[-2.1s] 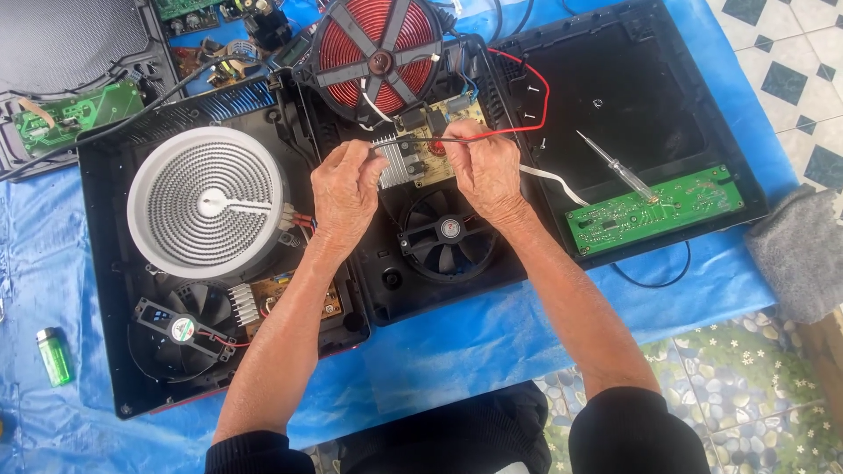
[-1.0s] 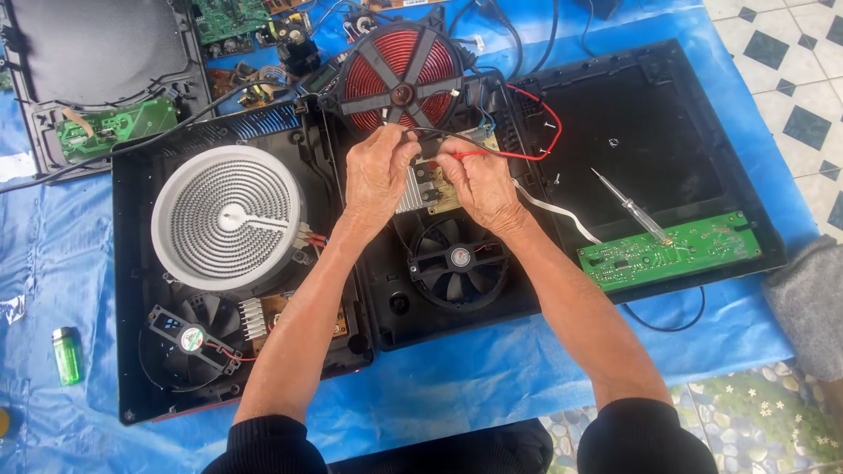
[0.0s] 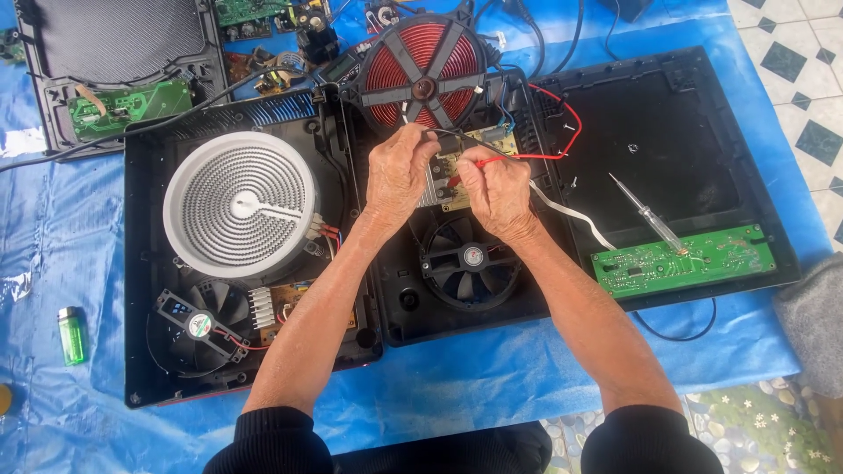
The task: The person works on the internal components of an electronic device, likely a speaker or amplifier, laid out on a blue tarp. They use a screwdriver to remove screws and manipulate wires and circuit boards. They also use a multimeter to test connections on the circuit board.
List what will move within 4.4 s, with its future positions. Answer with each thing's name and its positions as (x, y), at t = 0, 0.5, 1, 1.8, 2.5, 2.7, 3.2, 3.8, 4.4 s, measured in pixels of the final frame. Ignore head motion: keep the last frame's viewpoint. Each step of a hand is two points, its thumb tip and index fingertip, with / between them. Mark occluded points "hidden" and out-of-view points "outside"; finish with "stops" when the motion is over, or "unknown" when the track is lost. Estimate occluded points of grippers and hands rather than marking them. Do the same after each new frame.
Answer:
red multimeter probe: (479, 163) (472, 166) (471, 165) (483, 152) (473, 155) (474, 154) (473, 157) (522, 148) (536, 153)
black multimeter probe: (427, 132) (429, 133) (431, 135) (433, 138) (440, 141) (441, 142) (439, 142) (444, 142) (445, 145)
left hand: (442, 142)/(433, 139) (444, 144)/(436, 140) (445, 145)/(439, 141) (448, 146)/(440, 143) (453, 149)/(443, 146) (452, 150)/(442, 145) (453, 150)/(444, 147) (453, 150)/(448, 150) (452, 154)/(449, 143)
right hand: (458, 156)/(457, 161) (454, 161)/(453, 166) (451, 163)/(453, 168) (470, 143)/(471, 147) (455, 150)/(454, 150) (459, 149)/(460, 149) (458, 149)/(458, 151) (529, 126)/(530, 128) (545, 143)/(547, 160)

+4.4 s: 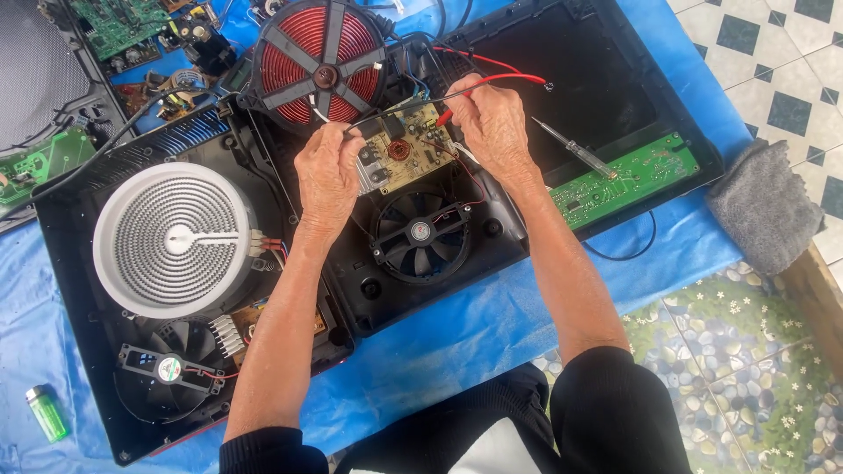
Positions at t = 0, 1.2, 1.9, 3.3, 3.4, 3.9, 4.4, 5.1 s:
red multimeter probe: (447, 116) (438, 115) (433, 134) (434, 140) (437, 133) (438, 135) (433, 143) (431, 145)
right hand: (452, 103)/(460, 120) (443, 107)/(442, 109) (435, 116)/(439, 122) (434, 122)/(439, 129) (445, 113)/(446, 121) (443, 115)/(444, 123) (434, 122)/(440, 131) (423, 130)/(430, 134)

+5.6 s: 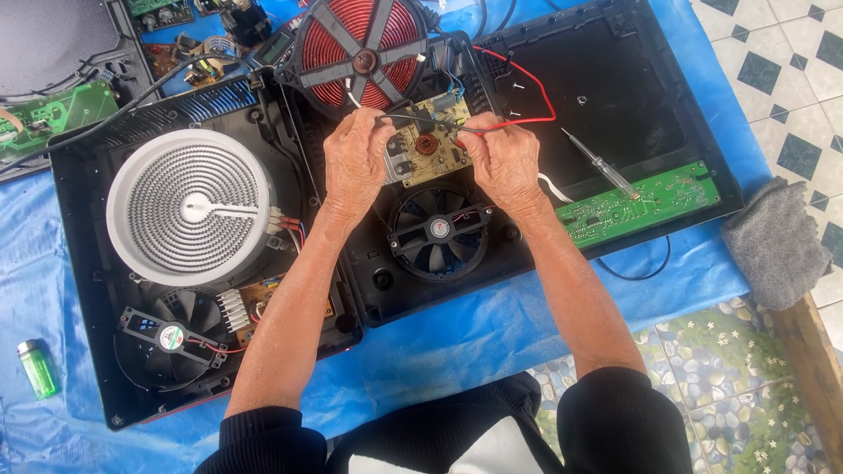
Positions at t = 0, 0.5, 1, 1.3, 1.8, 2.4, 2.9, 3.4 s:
red multimeter probe: (474, 132) (484, 132) (489, 137) (486, 136) (485, 130) (483, 133) (485, 112) (479, 121)
right hand: (460, 130)/(465, 134) (491, 109)/(493, 118) (497, 108)/(502, 117) (490, 109)/(496, 120) (487, 119)/(487, 125) (465, 127)/(465, 119) (480, 123)/(475, 113) (476, 122)/(464, 115)

